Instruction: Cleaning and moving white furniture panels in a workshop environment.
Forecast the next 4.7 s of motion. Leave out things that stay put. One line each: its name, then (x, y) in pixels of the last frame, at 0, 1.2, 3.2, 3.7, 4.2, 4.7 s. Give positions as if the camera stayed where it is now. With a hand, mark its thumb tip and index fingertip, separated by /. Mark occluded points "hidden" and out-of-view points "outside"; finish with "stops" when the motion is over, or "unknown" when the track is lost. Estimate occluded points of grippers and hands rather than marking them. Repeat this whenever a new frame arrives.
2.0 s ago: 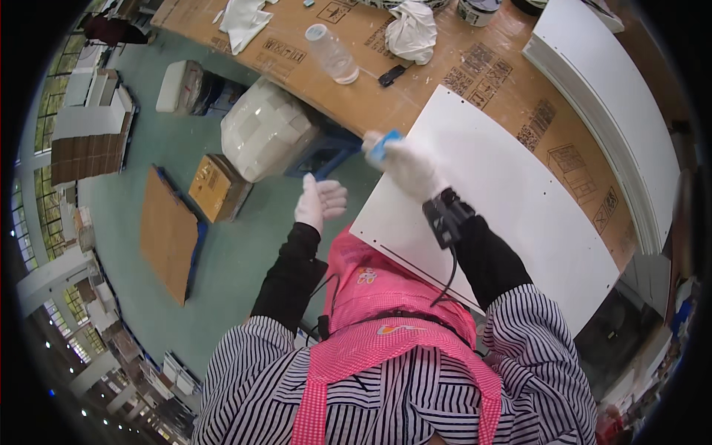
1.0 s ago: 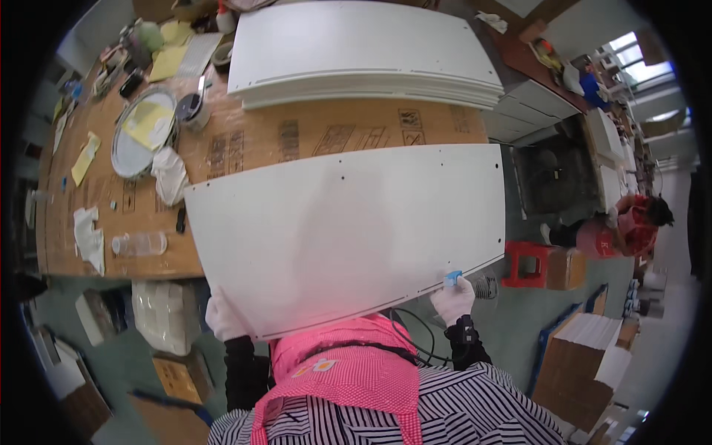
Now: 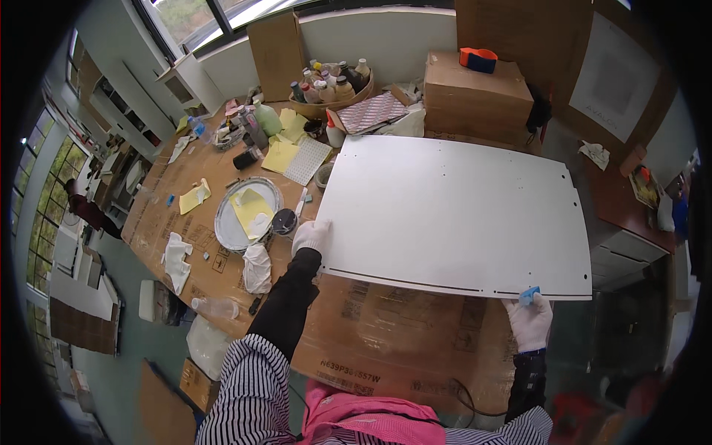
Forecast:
white furniture panel: (456, 211) (462, 179) (462, 179) (462, 179) (462, 179) hidden
small blue scraper: (530, 295) (424, 348) (260, 239) (267, 229) (267, 229) hidden
left hand: (329, 221)/(320, 228) (383, 336)/(387, 340) (289, 414)/(296, 416) (217, 391)/(236, 397) (193, 361)/(207, 366) (241, 395)/(239, 394)
right hand: (537, 295)/(531, 280) (437, 345)/(428, 346) (262, 249)/(270, 238) (265, 249)/(277, 239) (288, 378)/(299, 378) (270, 326)/(273, 322)

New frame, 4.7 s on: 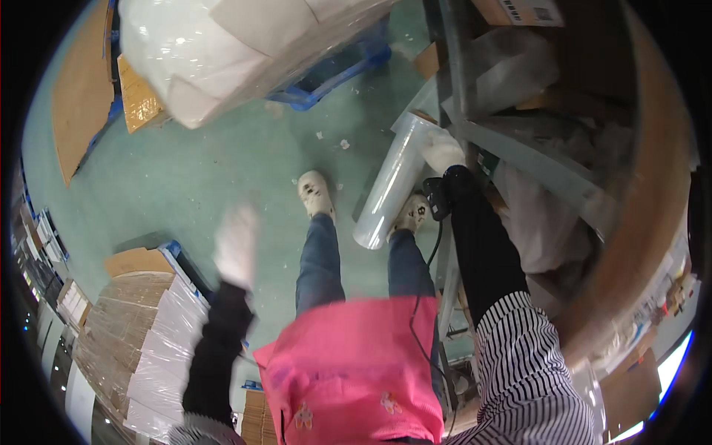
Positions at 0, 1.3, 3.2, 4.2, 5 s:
roll of clear stretch film: (395, 180) (349, 275) (347, 262) (358, 275) (492, 156)
left hand: (257, 232)/(245, 212) (341, 298)/(337, 267) (353, 267)/(369, 249) (348, 313)/(329, 281) (443, 241)/(478, 148)
right hand: (423, 142)/(428, 135) (530, 198)/(540, 196) (520, 249)/(527, 251) (367, 310)/(386, 285) (462, 261)/(509, 240)

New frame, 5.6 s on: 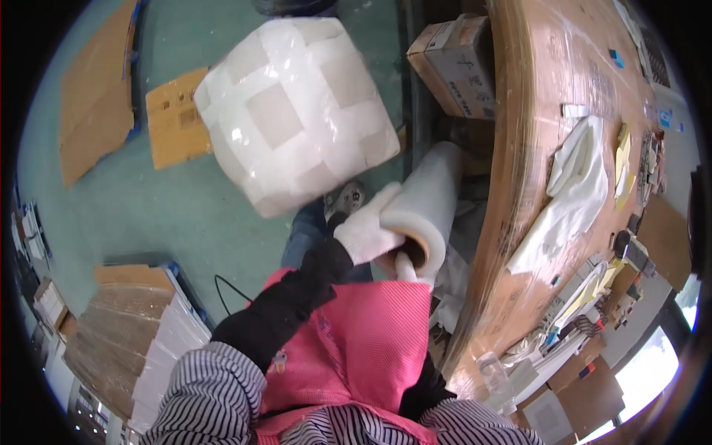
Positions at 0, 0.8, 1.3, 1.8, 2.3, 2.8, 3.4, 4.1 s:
roll of clear stretch film: (425, 207) (456, 164) (457, 164) (467, 171) (467, 171) (467, 171) hidden hidden
left hand: (396, 240)/(396, 192) (454, 179)/(452, 154) (481, 185)/(475, 162) (408, 197)/(406, 194) (345, 224)/(341, 225) (315, 253)/(313, 253) (261, 279)/(263, 273) (282, 303)/(280, 295)
right hand: (400, 254)/(424, 245) (462, 191)/(461, 193) (445, 208)/(458, 205) (381, 238)/(375, 232) (380, 241)/(378, 235) (406, 244)/(403, 237) (358, 228)/(359, 223) (353, 196)/(352, 186)

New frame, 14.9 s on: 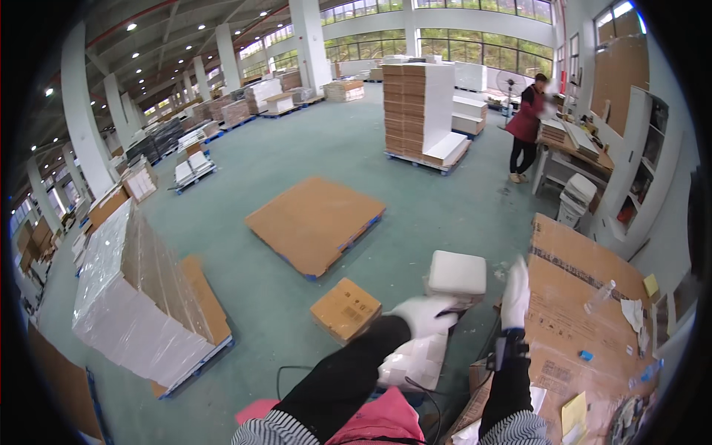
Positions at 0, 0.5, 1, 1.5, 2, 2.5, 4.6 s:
left hand: (458, 330)/(462, 317) (321, 425)/(315, 428) (356, 418)/(353, 419) (340, 425)/(333, 426) (338, 427)/(332, 427) (334, 424)/(328, 421) (272, 387)/(273, 394)
right hand: (520, 278)/(528, 265) (505, 361)/(522, 351) (507, 360)/(522, 352) (509, 359)/(523, 350) (509, 359)/(522, 350) (509, 359)/(522, 350) (388, 401)/(389, 402)

